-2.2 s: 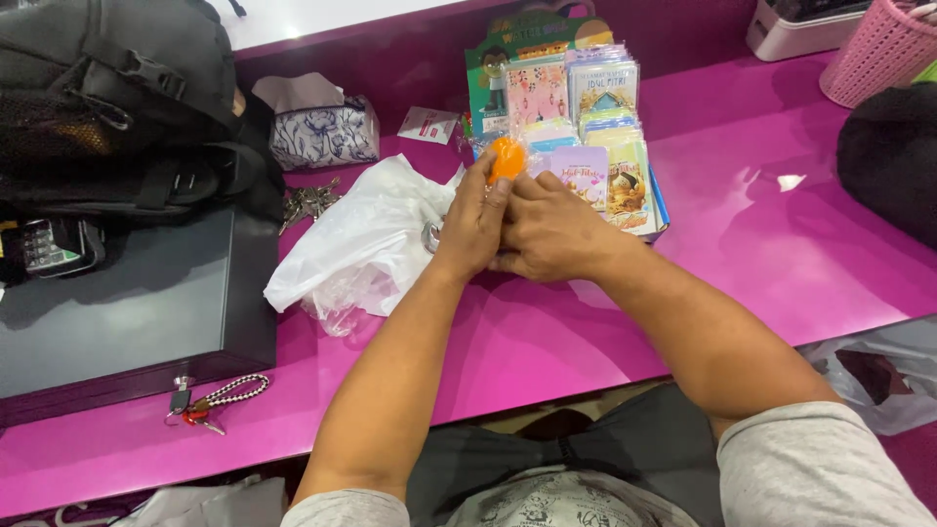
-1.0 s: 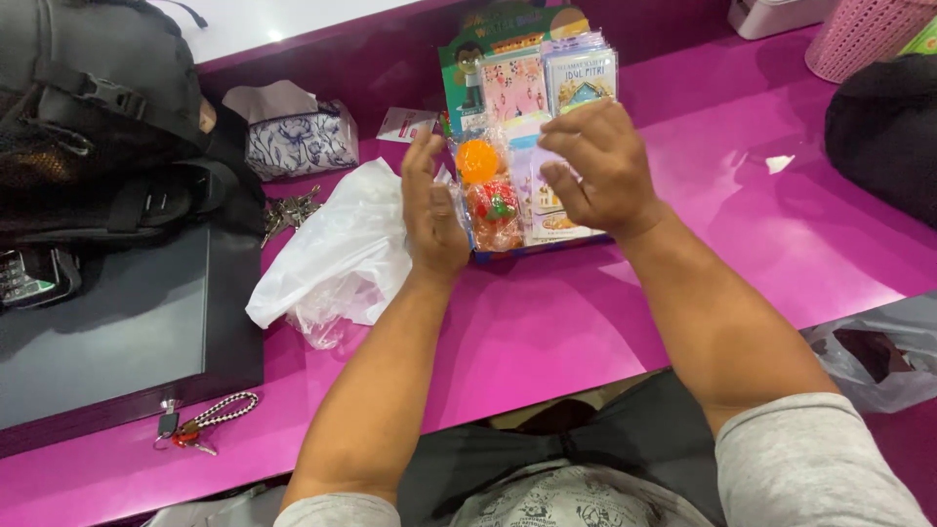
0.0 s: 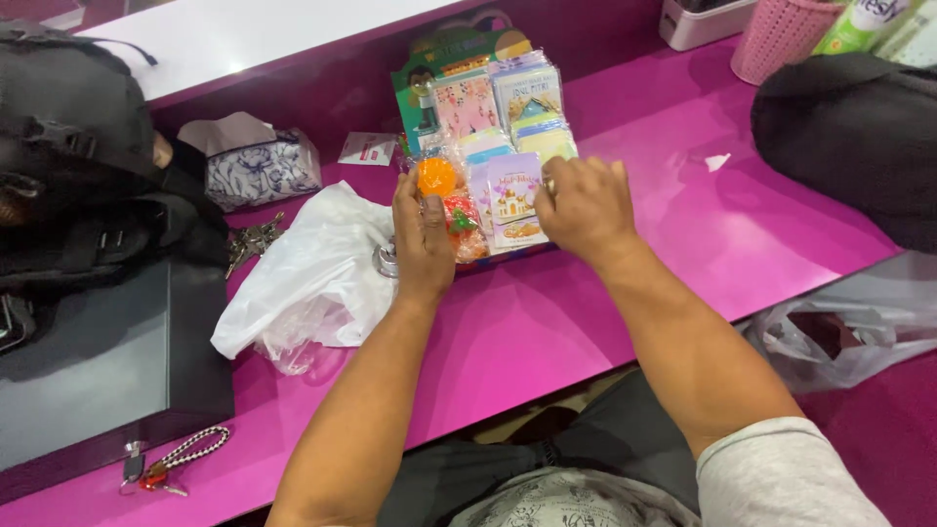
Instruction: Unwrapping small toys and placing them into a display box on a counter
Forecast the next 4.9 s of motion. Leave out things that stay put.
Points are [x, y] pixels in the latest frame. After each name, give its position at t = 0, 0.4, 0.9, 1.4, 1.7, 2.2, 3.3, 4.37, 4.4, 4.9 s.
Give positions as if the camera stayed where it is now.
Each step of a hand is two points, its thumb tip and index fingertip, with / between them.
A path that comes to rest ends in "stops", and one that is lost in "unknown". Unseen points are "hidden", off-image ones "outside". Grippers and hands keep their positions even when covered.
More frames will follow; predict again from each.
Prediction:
left hand: [431, 197]/[417, 170] [423, 198]/[412, 170] [431, 198]/[414, 168] [434, 197]/[418, 168] [432, 197]/[419, 168] [434, 201]/[422, 172] [459, 140]/[422, 111] [468, 144]/[431, 119] [467, 143]/[431, 118] [437, 145]/[411, 129]
right hand: [539, 189]/[547, 178] [518, 208]/[523, 192] [534, 156]/[531, 141] [573, 140]/[568, 128] [566, 150]/[574, 113] [545, 144]/[567, 108] [541, 140]/[562, 75] [561, 127]/[556, 73] [562, 126]/[556, 74] [565, 122]/[564, 83]

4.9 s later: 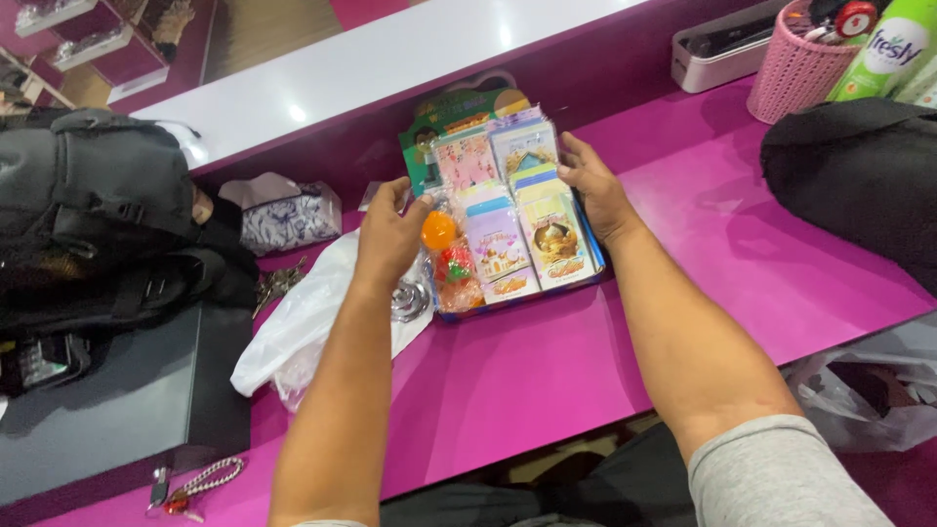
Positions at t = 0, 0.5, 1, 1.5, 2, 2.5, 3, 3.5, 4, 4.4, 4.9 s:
left hand: [431, 199]/[411, 183] [447, 257]/[413, 219] [464, 262]/[431, 225] [464, 263]/[434, 229] [452, 260]/[426, 227] [478, 271]/[462, 233] [487, 274]/[449, 229] [486, 270]/[443, 226] [483, 266]/[444, 225] [463, 267]/[432, 225] [465, 269]/[436, 231]
right hand: [558, 172]/[561, 134] [548, 182]/[571, 139] [547, 190]/[566, 167] [555, 196]/[565, 193] [552, 179]/[573, 172] [518, 201]/[522, 173] [483, 207]/[462, 202] [476, 219]/[482, 177] [473, 230]/[477, 199] [496, 224]/[495, 213] [495, 225]/[490, 217]

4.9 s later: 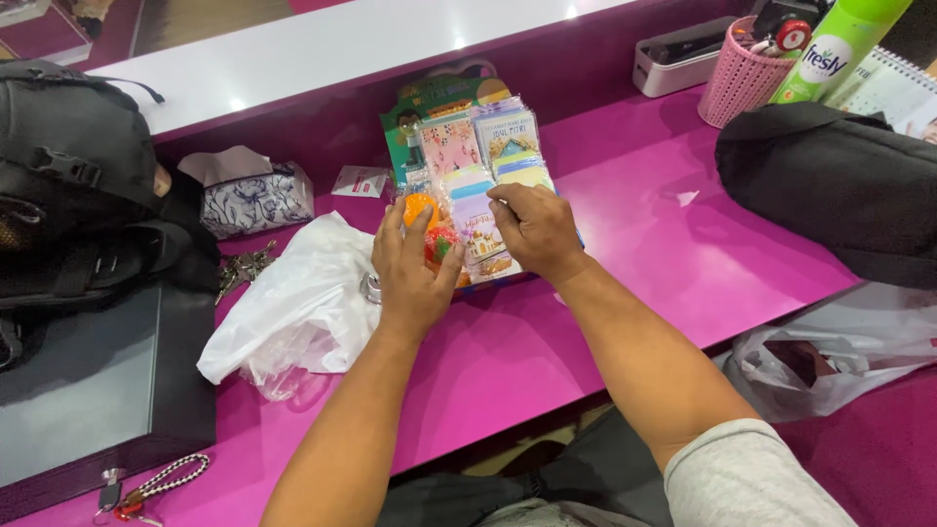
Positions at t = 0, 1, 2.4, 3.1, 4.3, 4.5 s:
red strawberry squishy toy in clear wrapper: [441, 243] [441, 243] [441, 243] [387, 229] [417, 238] [416, 238]
left hand: [461, 248]/[430, 210] [450, 235]/[451, 231] [411, 231]/[403, 224] [376, 228]/[372, 226] [403, 225]/[400, 235] [404, 226]/[399, 237]
right hand: [492, 203]/[487, 196] [470, 263]/[448, 203] [480, 216]/[475, 202] [452, 259]/[452, 247] [448, 269]/[453, 259] [437, 270]/[454, 259]

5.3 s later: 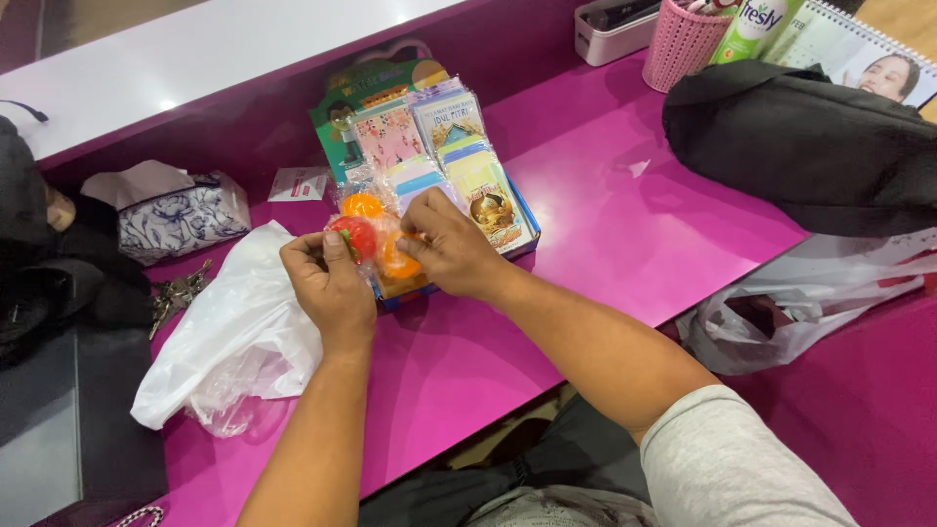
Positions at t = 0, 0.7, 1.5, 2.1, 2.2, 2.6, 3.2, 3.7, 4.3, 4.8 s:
red strawberry squishy toy in clear wrapper: [351, 239] [392, 266] [385, 240] [328, 262] stops
orange squishy toy in clear wrapper: [398, 256] [425, 207] [428, 199] [390, 238] [391, 239] [388, 233] [389, 239] stops
left hand: [328, 235]/[324, 241] [410, 253]/[389, 249] [378, 255]/[371, 251] [406, 248]/[382, 223] [403, 243]/[381, 224] [393, 236]/[380, 220] [388, 238]/[382, 224] [392, 235]/[386, 224] [392, 236]/[392, 228] [398, 239]/[401, 244]
right hand: [397, 239]/[409, 239] [431, 186]/[451, 189] [438, 182]/[458, 185] [394, 247]/[404, 194] [392, 251]/[401, 177] [407, 233]/[396, 203] [404, 237]/[412, 241] stops

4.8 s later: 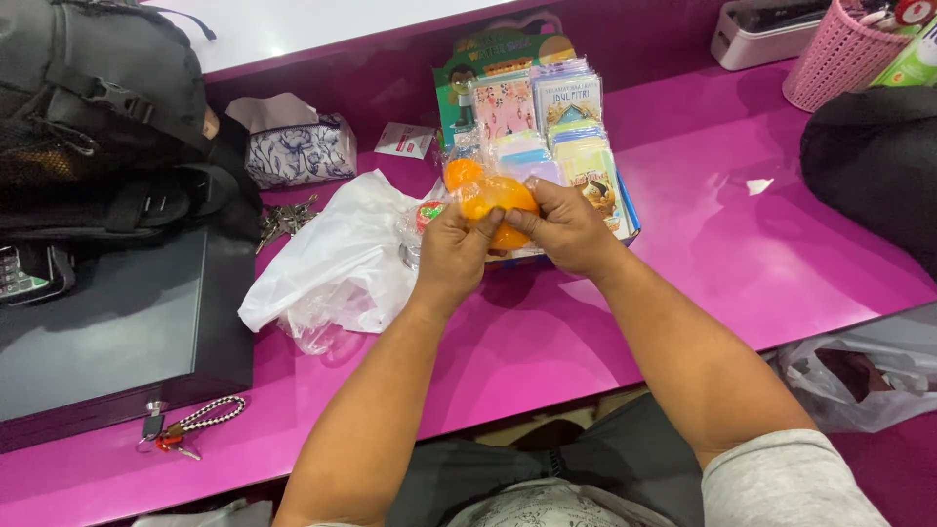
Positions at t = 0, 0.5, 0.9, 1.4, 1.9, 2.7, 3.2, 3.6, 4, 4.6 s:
orange squishy toy in clear wrapper: [499, 211] [500, 218] [504, 219] [501, 211] [499, 206] [488, 225] [493, 237] [492, 226] [495, 225] [510, 233]
left hand: [501, 209]/[503, 214] [500, 213]/[505, 219] [491, 214]/[499, 227] [497, 207]/[505, 223] [495, 200]/[503, 206] [501, 222]/[472, 214] [480, 226]/[475, 203] [462, 207]/[450, 187] [460, 196]/[444, 178] [477, 195]/[471, 205]
right hand: [508, 210]/[507, 213] [502, 215]/[499, 221] [514, 215]/[515, 217] [507, 214]/[510, 211] [501, 205]/[507, 201] [515, 181]/[526, 164] [517, 205]/[496, 193] [500, 211]/[499, 168] [507, 194]/[508, 159] [520, 174]/[516, 175]

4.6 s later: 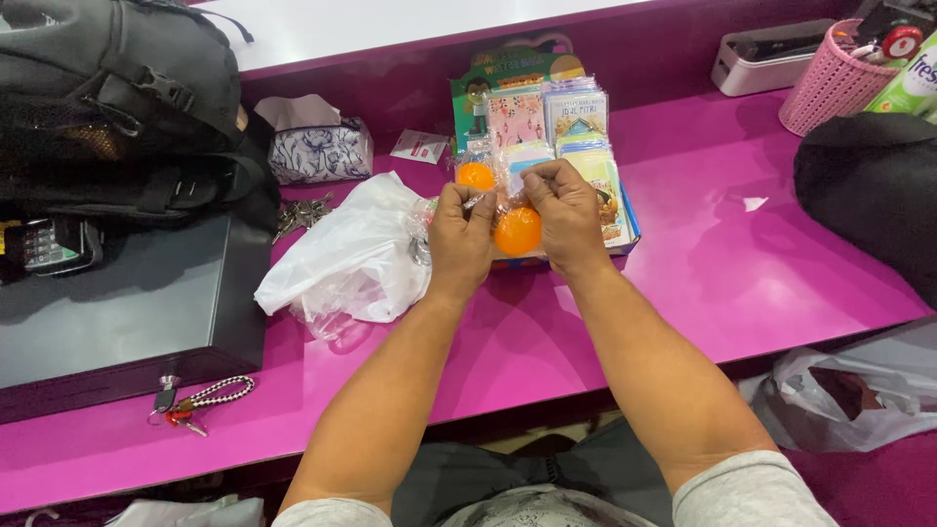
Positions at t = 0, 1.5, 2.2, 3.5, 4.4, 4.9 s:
orange squishy toy in clear wrapper: [517, 230] [520, 199] [526, 183] [537, 181] [527, 190] [497, 239]
left hand: [488, 192]/[482, 202] [504, 209]/[496, 190] [511, 201]/[486, 181] [517, 207]/[494, 175] [497, 197]/[479, 182] [467, 219]/[463, 180]
right hand: [529, 175]/[525, 177] [541, 164]/[530, 170] [519, 183]/[535, 173] [546, 162]/[561, 157] [532, 166]/[535, 162] [490, 233]/[490, 216]

